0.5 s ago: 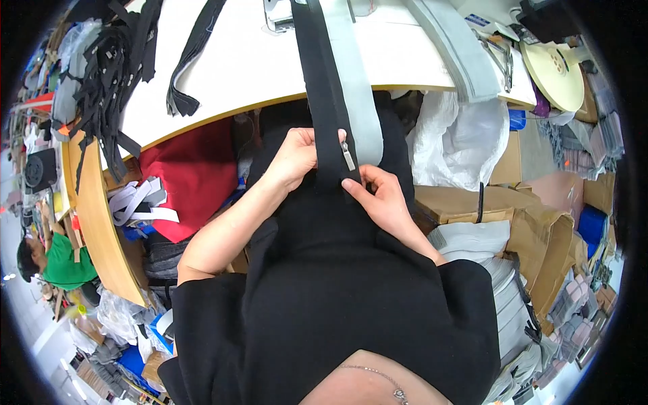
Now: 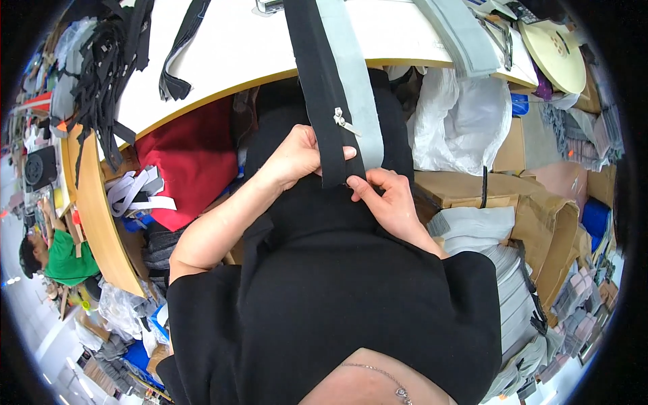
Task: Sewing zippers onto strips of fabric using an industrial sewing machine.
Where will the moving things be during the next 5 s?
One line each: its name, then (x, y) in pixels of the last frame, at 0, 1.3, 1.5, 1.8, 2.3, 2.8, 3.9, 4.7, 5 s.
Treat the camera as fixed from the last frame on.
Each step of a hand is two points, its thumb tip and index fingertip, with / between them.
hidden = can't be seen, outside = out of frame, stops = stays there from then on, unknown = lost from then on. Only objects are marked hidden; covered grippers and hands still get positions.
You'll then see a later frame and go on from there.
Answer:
black zipper with metal pulls: (321, 86) (322, 75) (321, 72) (316, 73) (315, 72) (313, 71) (311, 65) (309, 55) (308, 42)
light grey fabric strip: (356, 83) (350, 73) (346, 70) (344, 68) (341, 65) (340, 64) (336, 53) (334, 47) (332, 33)
left hand: (352, 150)/(346, 150) (333, 125)/(330, 129) (332, 110)/(327, 126) (319, 104)/(321, 118) (315, 104)/(319, 113) (314, 102)/(317, 111) (264, 60)/(273, 48) (285, 13)/(290, 4) (284, 11)/(289, 1)
right hand: (349, 183)/(357, 191) (350, 195)/(347, 188) (348, 196)/(344, 188) (346, 197)/(342, 190) (339, 198)/(335, 189) (338, 199)/(335, 192) (331, 199)/(330, 194) (339, 195)/(332, 190) (333, 181)/(332, 176)

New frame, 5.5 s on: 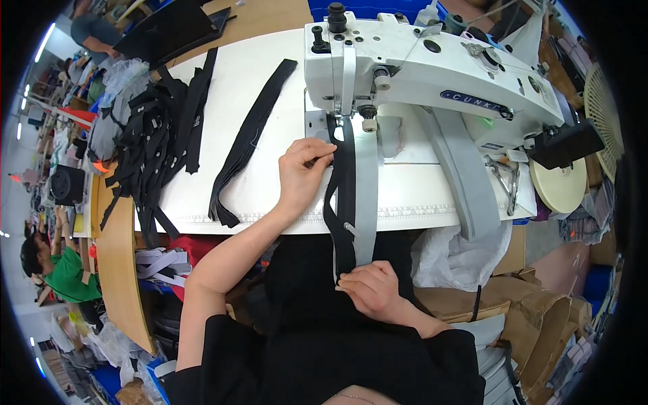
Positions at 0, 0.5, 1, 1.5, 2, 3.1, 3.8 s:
black zipper with metal pulls: (345, 180) (344, 164) (345, 165) (345, 157) (340, 160) (342, 155) (345, 149)
light grey fabric strip: (367, 178) (366, 164) (368, 165) (369, 158) (369, 161) (369, 152) (368, 148)
right hand: (344, 286)/(344, 282) (343, 255)/(346, 252) (347, 246)/(350, 241) (348, 216)/(352, 213) (347, 213)/(353, 210) (348, 190)/(354, 189) (351, 178)/(350, 169)

